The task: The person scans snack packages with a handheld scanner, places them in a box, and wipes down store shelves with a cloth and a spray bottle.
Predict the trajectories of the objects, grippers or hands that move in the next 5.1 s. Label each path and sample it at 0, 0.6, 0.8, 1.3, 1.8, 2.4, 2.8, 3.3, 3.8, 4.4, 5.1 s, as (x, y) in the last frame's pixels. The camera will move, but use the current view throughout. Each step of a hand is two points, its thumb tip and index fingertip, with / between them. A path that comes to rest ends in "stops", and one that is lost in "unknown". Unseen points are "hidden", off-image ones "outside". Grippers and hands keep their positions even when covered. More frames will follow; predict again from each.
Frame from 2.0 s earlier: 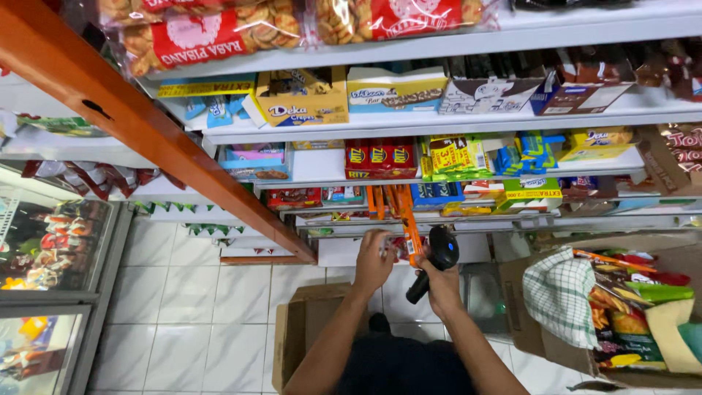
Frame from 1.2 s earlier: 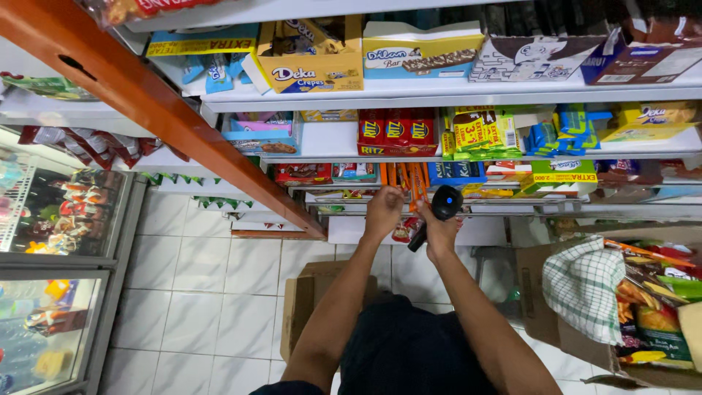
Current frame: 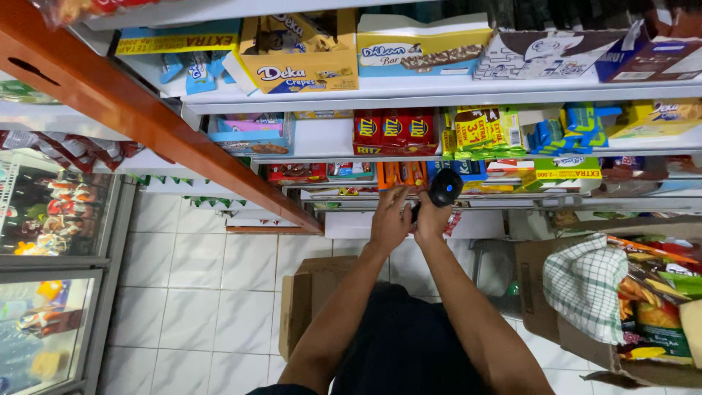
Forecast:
black handheld barcode scanner: (441, 192) (458, 206) (498, 231) (679, 330) outside outside outside (564, 272) (485, 265) (431, 287) (448, 231)
long orange snack bar: (647, 249) (647, 249) (647, 249) (647, 249) (653, 265) outside (689, 269) (486, 234) (389, 249) (367, 243) (423, 217)
left hand: (408, 205)/(409, 183) (411, 207)/(417, 185) (468, 220)/(472, 202) (653, 294)/(656, 287) (630, 266)/(638, 252) outside (674, 294)/(664, 271) (493, 246)/(501, 231) (399, 247)/(389, 240) (383, 240)/(377, 233) (401, 219)/(395, 201)
right hand: (420, 190)/(427, 186) (441, 205)/(443, 198) (481, 227)/(485, 217) (660, 315)/(664, 313) (701, 322)/(695, 319) outside outside (534, 285)/(537, 266) (457, 273)/(458, 265) (411, 306)/(415, 303) (428, 242)/(432, 232)

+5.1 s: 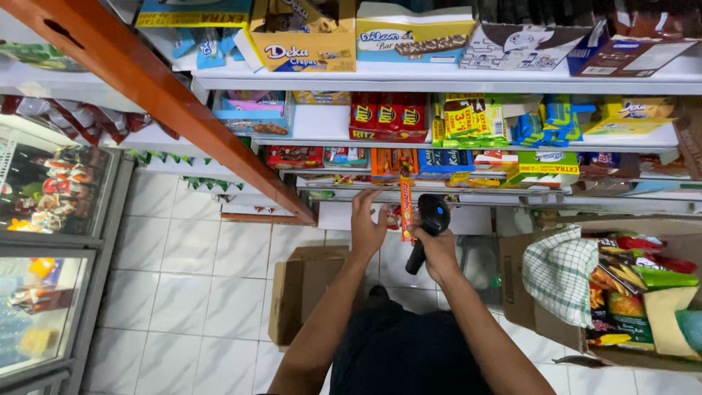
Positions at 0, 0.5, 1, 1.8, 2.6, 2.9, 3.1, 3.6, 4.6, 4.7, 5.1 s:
black handheld barcode scanner: (430, 222) (430, 194) (428, 196) (554, 271) (653, 336) (652, 329) (665, 329) (684, 317) (606, 280) (588, 273) (504, 270)
long orange snack bar: (407, 206) (405, 169) (403, 166) hidden hidden hidden hidden hidden hidden hidden hidden
long brown and gold wafer bar: hidden hidden hidden hidden hidden hidden (623, 259) (701, 269) (530, 238) (510, 235) (467, 234)
long brown and gold wafer bar: hidden hidden hidden hidden hidden hidden hidden (682, 263) (542, 289) (526, 285) (443, 255)
left hand: (385, 207)/(381, 188) (402, 198)/(398, 186) (399, 192)/(403, 179) (531, 248)/(536, 241) (612, 292)/(638, 282) (595, 287)/(610, 283) (607, 282)/(624, 285) (679, 261)/(672, 253) (559, 256)/(548, 253) (539, 252)/(532, 251) (469, 243)/(456, 249)
right hand: (411, 231)/(415, 222) (408, 199)/(413, 191) (410, 198)/(416, 190) (537, 264)/(536, 256) (644, 329)/(631, 323) (643, 323)/(629, 319) (654, 322)/(640, 317) (671, 307)/(668, 305) (572, 281)/(579, 273) (554, 277)/(560, 272) (492, 291)/(499, 281)

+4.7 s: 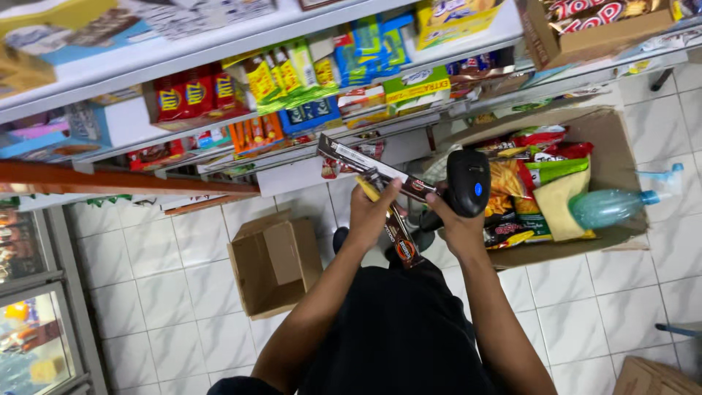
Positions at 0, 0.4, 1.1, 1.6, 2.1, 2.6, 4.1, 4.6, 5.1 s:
black handheld barcode scanner: (464, 188) (370, 211) (348, 201) (338, 214) (348, 209) (390, 190) outside outside outside
long brown and gold wafer bar: (376, 170) (317, 187) (273, 214) (260, 209) (256, 205) (264, 121) hidden hidden hidden
long brown and gold wafer bar: (393, 222) (306, 213) (272, 227) (247, 218) (254, 247) (189, 220) outside outside outside
left hand: (400, 183)/(397, 183) (327, 194)/(321, 202) (288, 229)/(282, 222) (274, 216)/(277, 205) (258, 219)/(247, 199) (208, 200)/(188, 155) outside outside outside
right hand: (430, 202)/(439, 193) (359, 237)/(370, 223) (330, 220)/(338, 217) (324, 225)/(330, 212) (322, 227)/(334, 209) (330, 206)/(361, 176) outside outside outside

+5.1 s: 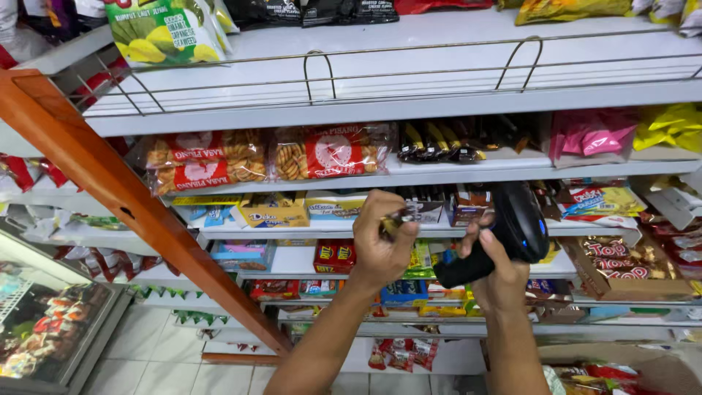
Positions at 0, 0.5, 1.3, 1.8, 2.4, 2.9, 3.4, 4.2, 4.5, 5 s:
black handheld barcode scanner: (511, 228) (497, 270) (421, 358) (417, 353) (516, 312) (527, 233) (515, 197) (594, 368) outside outside
long brown and gold wafer bar: (396, 224) (448, 264) (366, 308) (355, 309) (425, 259) (456, 191) (461, 162) hidden hidden hidden
left hand: (413, 223)/(403, 213) (446, 333)/(461, 326) (375, 304)/(381, 302) (359, 317)/(372, 311) (427, 286)/(446, 273) (458, 264)/(462, 243) (451, 179)/(452, 170) (547, 339)/(557, 327) outside outside/(540, 392)
right hand: (481, 236)/(484, 221) (465, 283)/(475, 267) (424, 387)/(415, 345) (417, 384)/(417, 347) (466, 318)/(485, 300) (480, 225)/(494, 216) (480, 187)/(502, 164) (556, 354)/(568, 345) outside outside

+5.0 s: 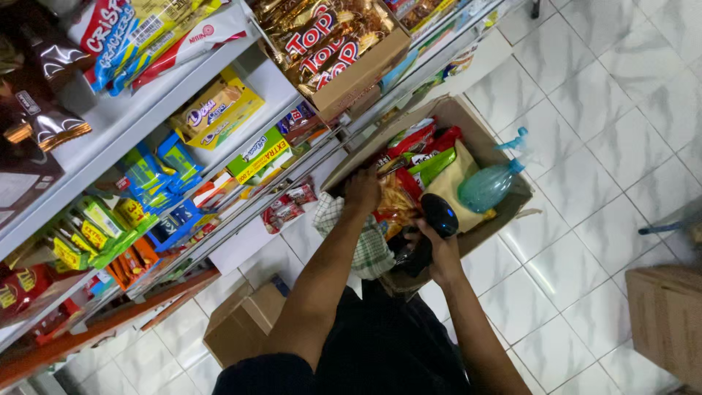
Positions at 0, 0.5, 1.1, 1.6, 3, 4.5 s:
black handheld barcode scanner: (435, 221) (439, 201) (383, 187) (300, 254) outside outside
long brown and gold wafer bar: hidden (377, 176) (264, 232) (137, 308) hidden hidden
left hand: (379, 178)/(375, 165) (377, 174)/(380, 167) (254, 240)/(250, 220) (142, 304)/(147, 276) unknown
right hand: (422, 221)/(420, 215) (415, 212)/(413, 200) (329, 239)/(335, 217) (222, 340)/(226, 325) outside outside

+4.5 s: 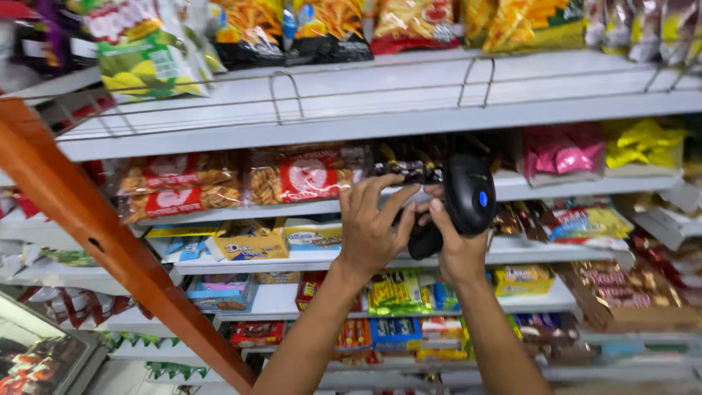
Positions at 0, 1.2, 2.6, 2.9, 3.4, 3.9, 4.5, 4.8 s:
black handheld barcode scanner: (464, 200) outside outside outside stops
left hand: (414, 205)/(414, 184) outside outside outside outside outside outside outside
right hand: (433, 203)/(436, 188) outside outside outside outside outside outside outside

